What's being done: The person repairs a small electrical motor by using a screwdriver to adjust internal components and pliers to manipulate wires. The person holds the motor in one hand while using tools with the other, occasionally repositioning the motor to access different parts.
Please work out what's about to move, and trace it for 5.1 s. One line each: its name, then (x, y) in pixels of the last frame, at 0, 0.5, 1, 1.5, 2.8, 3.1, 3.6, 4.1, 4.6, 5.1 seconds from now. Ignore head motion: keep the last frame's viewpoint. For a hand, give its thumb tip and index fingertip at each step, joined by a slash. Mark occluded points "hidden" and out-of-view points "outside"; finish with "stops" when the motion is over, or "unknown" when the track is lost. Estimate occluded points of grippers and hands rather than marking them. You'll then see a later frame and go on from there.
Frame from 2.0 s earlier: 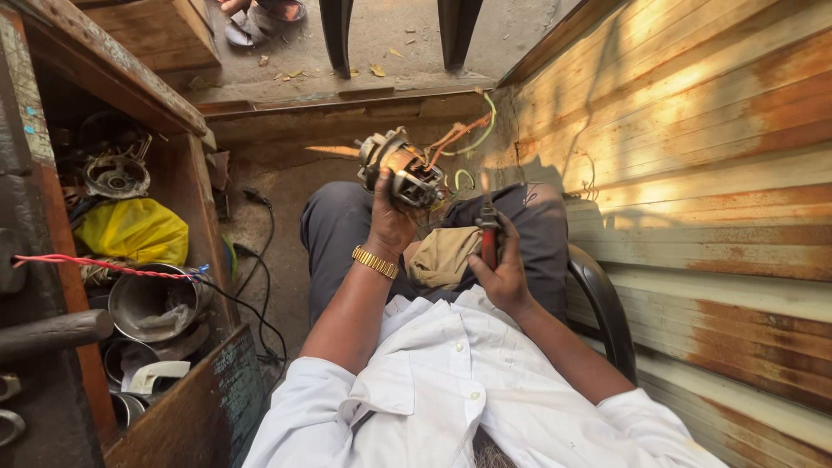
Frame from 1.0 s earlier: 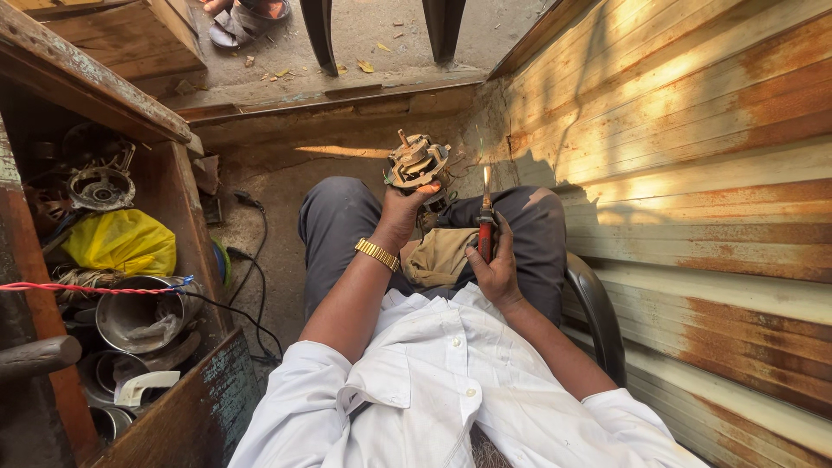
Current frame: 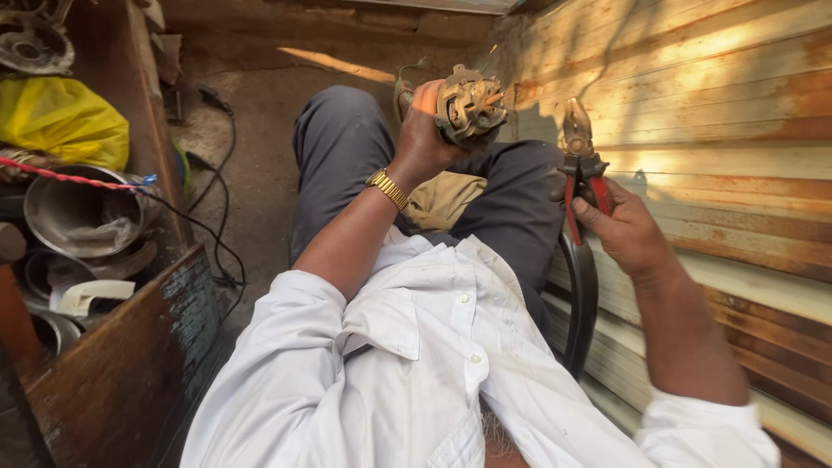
small electric motor: (468, 109) (475, 118) (475, 123) (477, 125) (476, 125) (481, 130) (476, 126) (478, 133) (471, 115) (441, 101)
red-handled pliers: (581, 165) (589, 146) (563, 103) (558, 101) (575, 130) (588, 156) (569, 122) (582, 161) (589, 143) (538, 161)
left hand: (479, 148)/(451, 80) (479, 156)/(453, 85) (481, 164)/(453, 87) (481, 166)/(458, 90) (478, 158)/(463, 90) (477, 154)/(470, 97) (482, 160)/(463, 91) (479, 160)/(467, 96) (479, 156)/(446, 82) (459, 141)/(440, 98)
right hand: (572, 204)/(564, 188) (628, 158)/(616, 121) (613, 82)/(592, 58) (597, 90)/(574, 60) (626, 138)/(633, 112) (610, 185)/(633, 186) (639, 124)/(617, 95) (603, 192)/(620, 193) (589, 182)/(587, 172) (522, 198)/(531, 173)

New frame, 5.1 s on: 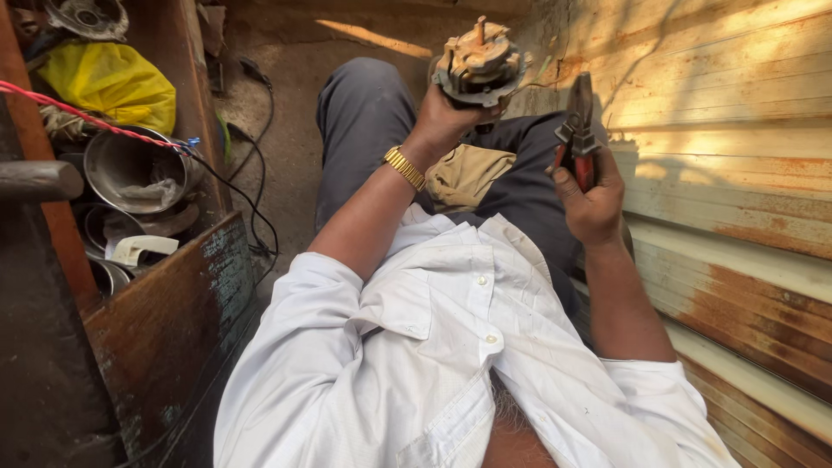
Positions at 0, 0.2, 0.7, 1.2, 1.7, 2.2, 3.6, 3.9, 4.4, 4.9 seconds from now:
small electric motor: (478, 69) (463, 86) (417, 117) (430, 126) (430, 135) (427, 139) (433, 135) stops
red-handled pliers: (578, 133) (590, 135) (529, 110) (481, 79) (461, 97) (454, 99) (455, 94) (462, 102) (459, 95) (469, 93)
left hand: (495, 111)/(478, 65) (483, 127)/(462, 75) (440, 158)/(409, 106) (450, 167)/(413, 99) (448, 175)/(420, 110) (449, 180)/(419, 112) (455, 175)/(422, 110) stops
right hand: (559, 172)/(571, 146) (555, 171)/(571, 142) (487, 148)/(513, 118) (467, 148)/(489, 53) (454, 160)/(468, 66) (443, 172)/(468, 69) (438, 163)/(475, 64) (453, 167)/(472, 67) (451, 166)/(473, 61) (449, 159)/(484, 63)

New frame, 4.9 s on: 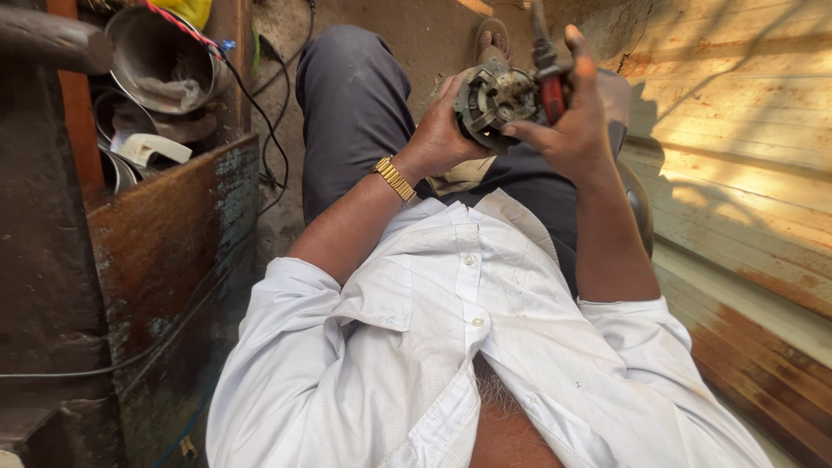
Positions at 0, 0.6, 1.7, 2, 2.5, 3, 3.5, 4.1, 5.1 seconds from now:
small electric motor: (495, 104) (487, 87) (485, 81) (486, 79) (492, 86) (493, 97) (494, 88) (500, 91) (494, 98)
red-handled pliers: (547, 65) (563, 114) (560, 117) (601, 117) (577, 91) (581, 82) (647, 90) (545, 79) (530, 78)
left hand: (503, 155)/(483, 68) (498, 140)/(475, 58) (496, 134)/(473, 57) (495, 133)/(467, 53) (498, 141)/(476, 55) (502, 150)/(480, 57) (505, 142)/(476, 51) (504, 144)/(477, 54) (503, 151)/(488, 70)
right hand: (502, 134)/(574, 35) (550, 143)/(584, 89) (565, 137)/(576, 91) (585, 129)/(625, 84) (590, 114)/(596, 65) (599, 104)/(603, 49) (608, 122)/(657, 82) (507, 121)/(578, 43) (481, 135)/(576, 41)

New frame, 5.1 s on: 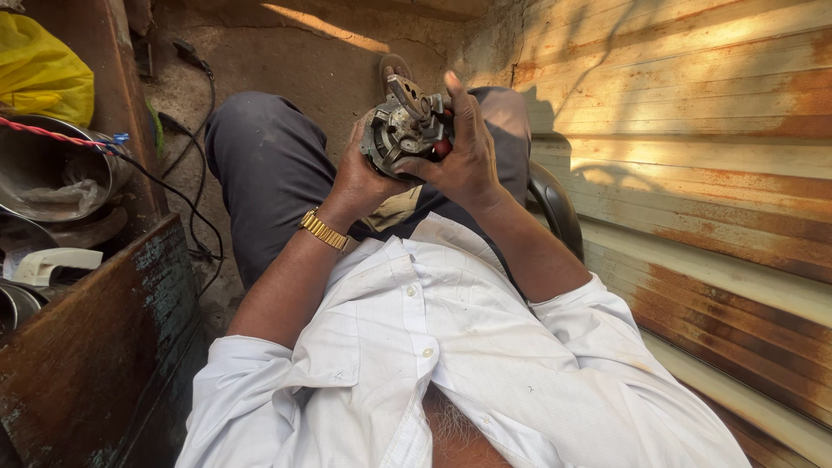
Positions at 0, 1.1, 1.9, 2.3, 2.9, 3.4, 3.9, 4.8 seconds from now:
small electric motor: (400, 137) (405, 135) (405, 135) (399, 134) (403, 137) (404, 138) (407, 136) (465, 129)
red-handled pliers: (426, 114) (437, 119) (440, 120) (431, 111) (435, 116) (434, 114) (437, 110) (507, 107)
left hand: (423, 181)/(389, 112) (424, 182)/(389, 109) (425, 182)/(391, 108) (423, 180)/(389, 108) (425, 181)/(390, 111) (425, 182)/(392, 110) (427, 182)/(391, 108) (470, 173)/(451, 93)
right hand: (398, 173)/(455, 77) (419, 168)/(445, 79) (423, 168)/(442, 86) (401, 164)/(442, 79) (419, 168)/(438, 85) (420, 171)/(436, 83) (405, 164)/(441, 77) (470, 154)/(502, 83)

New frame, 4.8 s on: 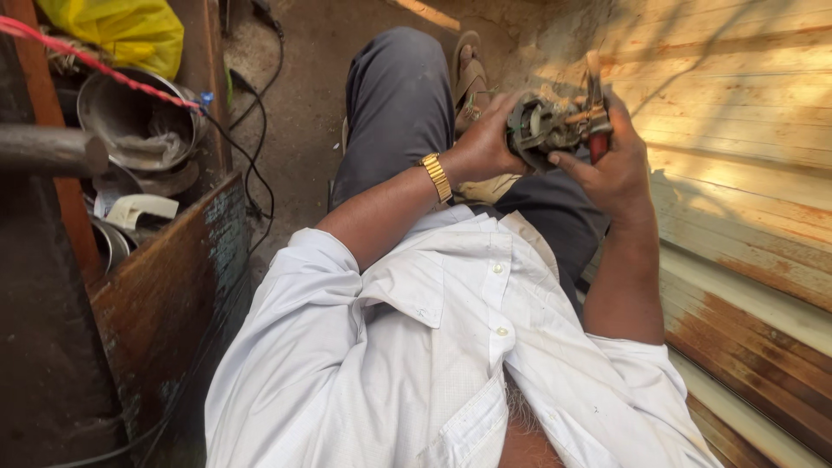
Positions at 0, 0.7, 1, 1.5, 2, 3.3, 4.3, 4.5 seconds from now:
left hand: (537, 174)/(533, 89) (540, 170)/(537, 93) (538, 175)/(539, 95) (539, 173)/(539, 93) (541, 170)/(542, 96) (544, 172)/(542, 99) (546, 166)/(548, 98) (545, 170)/(551, 100)
right hand: (546, 157)/(595, 88) (540, 142)/(600, 94) (550, 157)/(589, 98) (548, 157)/(600, 89) (542, 154)/(604, 89) (554, 155)/(603, 92) (551, 146)/(612, 89) (566, 155)/(616, 93)

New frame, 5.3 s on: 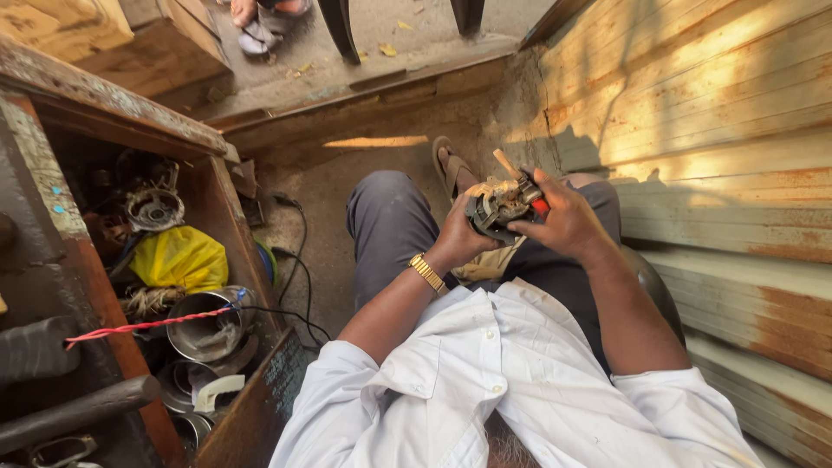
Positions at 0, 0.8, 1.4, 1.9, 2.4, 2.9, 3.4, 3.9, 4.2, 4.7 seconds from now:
small electric motor: (497, 209) (496, 207) (479, 192) (483, 196) (479, 195) (461, 226) (425, 246) (439, 230) (446, 229) (446, 227)
red-handled pliers: (526, 189) (526, 184) (546, 215) (530, 209) (545, 235) (511, 224) (473, 231) (478, 222) (485, 221) (485, 226)
left hand: (509, 243)/(490, 187) (508, 242)/(488, 187) (495, 224)/(482, 190) (494, 225)/(486, 189) (494, 225)/(491, 201) (476, 252)/(470, 224) (426, 252)/(428, 232) (445, 242)/(440, 225) (452, 237)/(447, 221) (453, 240)/(446, 223)
right hand: (510, 229)/(527, 166) (505, 223)/(535, 168) (550, 225)/(554, 196) (536, 220)/(524, 193) (529, 259)/(542, 216) (508, 240)/(500, 221) (473, 253)/(459, 228) (474, 246)/(464, 221) stops

